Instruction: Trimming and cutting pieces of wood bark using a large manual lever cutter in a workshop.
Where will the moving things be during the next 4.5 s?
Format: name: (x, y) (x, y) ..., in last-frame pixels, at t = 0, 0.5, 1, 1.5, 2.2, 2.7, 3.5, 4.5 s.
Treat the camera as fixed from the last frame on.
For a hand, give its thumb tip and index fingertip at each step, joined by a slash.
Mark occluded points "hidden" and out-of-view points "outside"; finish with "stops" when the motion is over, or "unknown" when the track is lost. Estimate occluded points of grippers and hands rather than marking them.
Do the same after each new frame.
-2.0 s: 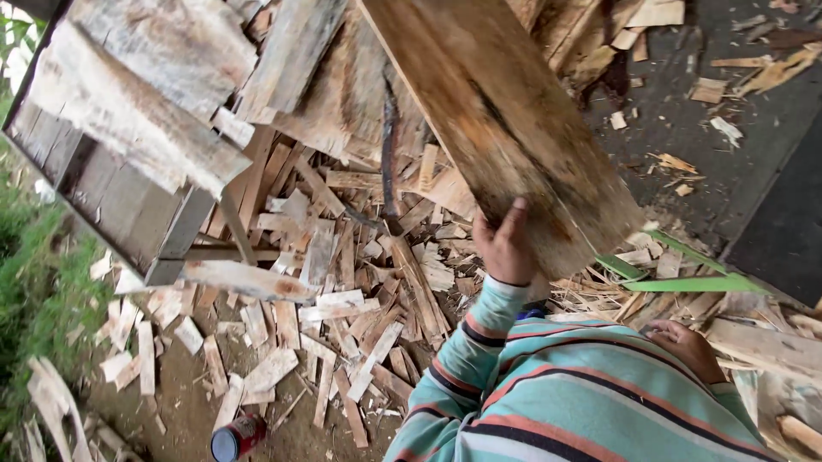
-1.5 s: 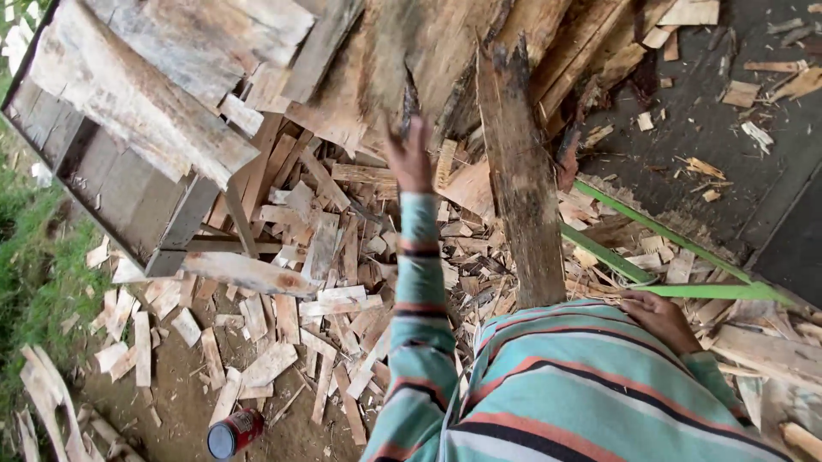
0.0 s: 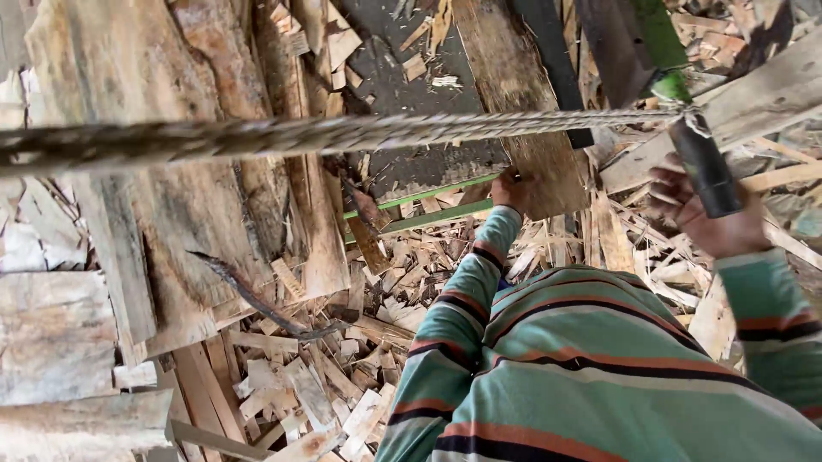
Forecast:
narrow brown bark plank: (520, 96) (531, 66) (528, 71) (499, 74) (504, 54) (529, 66) (530, 75) (467, 97)
green cutter lever with blade and black handle: (668, 83) (638, 93) (654, 71) (633, 105) (651, 90) (635, 98) (613, 130) (649, 68)
left hand: (535, 177)/(528, 172) (536, 119)/(519, 124) (532, 109)/(519, 112) (510, 119)/(495, 120) (502, 110)/(496, 107) (538, 117)/(506, 92) (527, 112)/(502, 87) (371, 112)/(388, 99)
right hand: (706, 163)/(659, 160) (644, 181)/(666, 134) (651, 165)/(673, 121) (630, 186)/(654, 148) (647, 180)/(662, 133) (631, 173)/(655, 131) (609, 194)/(629, 169) (656, 163)/(693, 110)

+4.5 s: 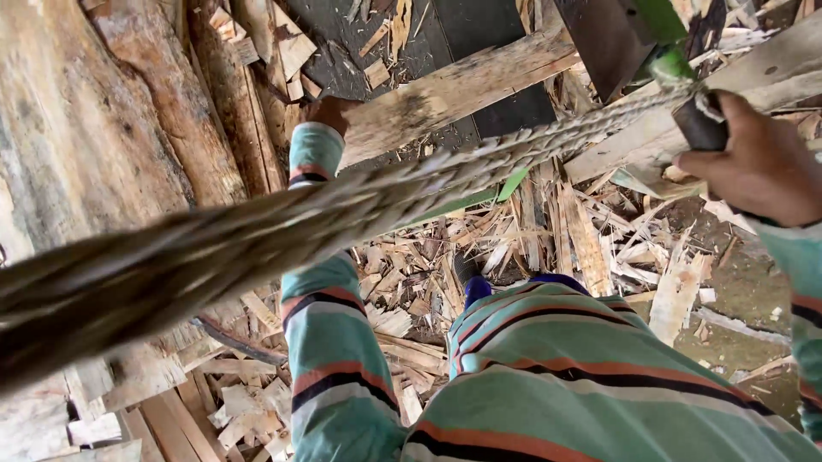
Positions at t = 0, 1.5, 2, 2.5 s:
dark curved bark strip: (238, 341) (238, 341) (238, 341) (156, 311)
left hand: (341, 115)/(359, 98) (1, 361)/(7, 339) (344, 271)/(332, 260) (262, 294)/(244, 298)

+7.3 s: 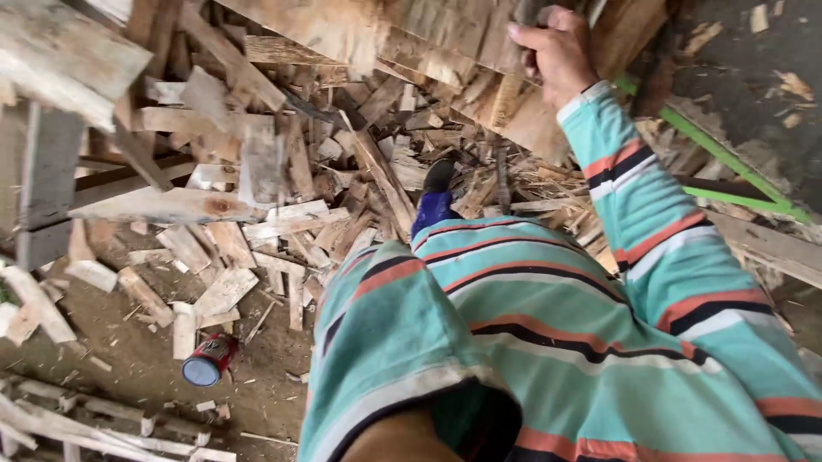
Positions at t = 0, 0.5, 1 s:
wide wood sheet with dark streak: (456, 28) (511, 16) outside
right hand: (518, 31)/(532, 29) (585, 59)/(598, 36) (593, 101)/(588, 87)

